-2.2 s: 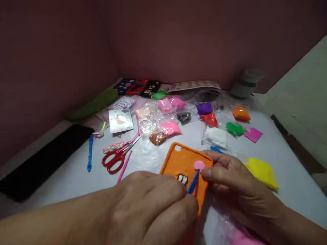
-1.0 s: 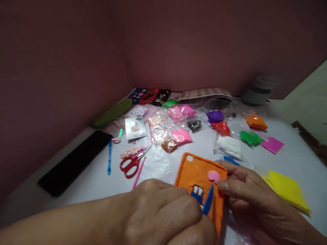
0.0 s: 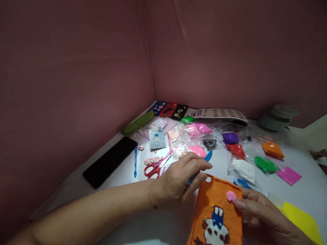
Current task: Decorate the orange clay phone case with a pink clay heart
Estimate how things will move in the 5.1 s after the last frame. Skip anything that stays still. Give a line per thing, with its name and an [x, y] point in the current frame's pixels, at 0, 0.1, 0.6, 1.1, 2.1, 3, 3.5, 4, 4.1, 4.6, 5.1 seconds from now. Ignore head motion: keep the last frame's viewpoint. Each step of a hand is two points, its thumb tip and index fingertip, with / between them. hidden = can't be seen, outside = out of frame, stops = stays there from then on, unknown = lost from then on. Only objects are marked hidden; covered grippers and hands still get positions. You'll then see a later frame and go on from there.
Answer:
orange clay phone case: [217, 218] [216, 219] [218, 227] [218, 229] [234, 239] [229, 230] [231, 230] [230, 233] [229, 234] [226, 232] [227, 232]
blue plastic clay knife: [202, 165] [203, 166] [203, 167] [204, 169] [221, 206] [207, 173] [210, 162] [202, 168] [201, 175] [198, 177] [198, 178]
left hand: [205, 177]/[213, 172] [206, 180]/[215, 174] [203, 176]/[213, 172] [203, 176]/[214, 173] [198, 205]/[223, 222] [204, 170]/[209, 166] [202, 166]/[209, 168] [211, 178]/[209, 182] [213, 185]/[208, 191] [210, 188]/[203, 195] [210, 191]/[204, 199]
right hand: [232, 197]/[213, 186] [228, 198]/[213, 188] [231, 197]/[220, 191] [231, 197]/[219, 192] [232, 198]/[236, 201] [232, 190]/[220, 188] [231, 189]/[222, 192] [225, 195]/[210, 191] [225, 198]/[210, 191] [226, 205]/[219, 199] [223, 201]/[220, 201]

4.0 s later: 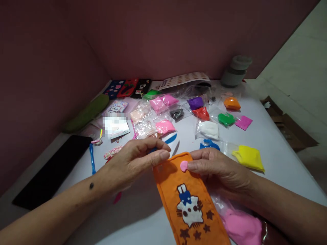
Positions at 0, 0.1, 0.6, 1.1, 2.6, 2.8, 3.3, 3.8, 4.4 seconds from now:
orange clay phone case: [189, 201] [188, 202] [184, 203] [184, 203] [187, 209] stops
blue plastic clay knife: [161, 146] [161, 154] [157, 157] [157, 157] [160, 162] stops
left hand: [169, 153]/[170, 158] [173, 160]/[170, 167] [169, 164]/[164, 173] [169, 167]/[165, 176] [173, 171]/[169, 179] stops
right hand: [184, 166]/[172, 165] [183, 168]/[171, 166] [182, 177]/[179, 172] [179, 175]/[180, 173] [180, 184]/[177, 179] [181, 177]/[183, 178] [180, 182]/[173, 174] [183, 172]/[188, 178] [181, 179]/[181, 176]

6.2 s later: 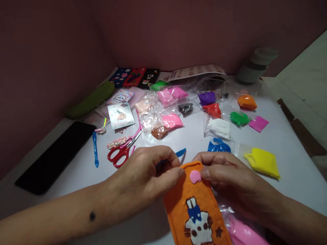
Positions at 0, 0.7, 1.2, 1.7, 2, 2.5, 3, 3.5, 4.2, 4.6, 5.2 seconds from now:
left hand: [180, 171]/[176, 179] [181, 168]/[175, 176] [181, 168]/[176, 177] [180, 167]/[175, 177] [181, 169]/[176, 177] [181, 168]/[176, 176] [181, 168]/[176, 174] [181, 168]/[176, 174] [180, 167]/[175, 174] [179, 165]/[174, 171] [179, 164]/[175, 169]
right hand: [195, 173]/[193, 177] [196, 172]/[198, 181] [192, 174]/[191, 178] [195, 173]/[197, 179] [192, 175]/[192, 177] [197, 167]/[203, 180] [191, 179]/[193, 180] [192, 178]/[192, 179] [193, 173]/[190, 178] [198, 177]/[186, 167] [198, 182]/[187, 174]

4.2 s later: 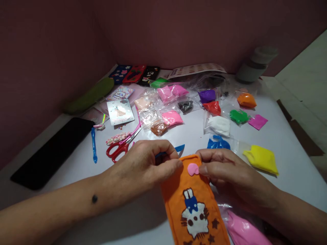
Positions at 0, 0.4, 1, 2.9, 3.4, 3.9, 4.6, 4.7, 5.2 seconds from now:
orange clay phone case: [193, 205] [191, 201] [191, 203] [189, 187] [190, 187] [189, 187] [189, 186] [190, 187] [196, 187]
blue plastic clay knife: [166, 154] [165, 150] [164, 151] hidden hidden hidden [192, 167] [193, 166] [189, 169]
right hand: [192, 168]/[190, 173] [198, 172]/[185, 161] [198, 177]/[186, 168] [205, 147]/[197, 147] [205, 147]/[200, 148] [207, 147]/[211, 156] [206, 148]/[205, 150] [206, 148]/[202, 150] [206, 146]/[202, 147]

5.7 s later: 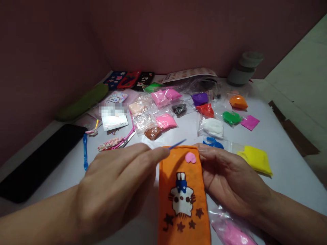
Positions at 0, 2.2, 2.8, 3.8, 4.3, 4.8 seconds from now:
orange clay phone case: [182, 193] [185, 199] [184, 195] [185, 195] [185, 194] [182, 197]
blue plastic clay knife: [172, 146] [128, 140] [124, 175] [182, 178] [176, 167] [158, 148]
left hand: [149, 164]/[169, 154] [137, 131]/[149, 134] [150, 179]/[161, 176] [177, 204]/[191, 196] [169, 187]/[185, 174] [166, 153]/[173, 146]
right hand: [197, 151]/[194, 150] [194, 164]/[189, 156] [193, 160]/[196, 157] unknown

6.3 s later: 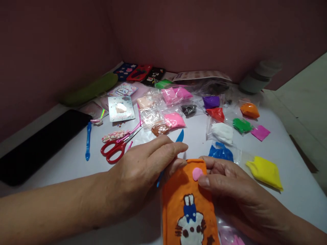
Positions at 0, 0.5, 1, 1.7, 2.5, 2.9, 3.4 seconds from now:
orange clay phone case: [190, 211] [192, 212] [191, 212] [191, 212] [194, 213] [196, 215] [196, 211]
blue plastic clay knife: [171, 157] [171, 157] [170, 157] [169, 157] [170, 157] [169, 154] [152, 134]
left hand: [182, 162]/[189, 151] [181, 163]/[188, 153] [180, 161]/[188, 152] [178, 160]/[188, 152] [178, 160]/[187, 152] [178, 156]/[184, 150] [160, 138]/[176, 135]
right hand: [197, 181]/[191, 172] [204, 168]/[201, 169] [201, 179]/[188, 168] [200, 177]/[198, 179] [200, 174]/[204, 180] [206, 169]/[204, 169] [205, 169]/[197, 166]

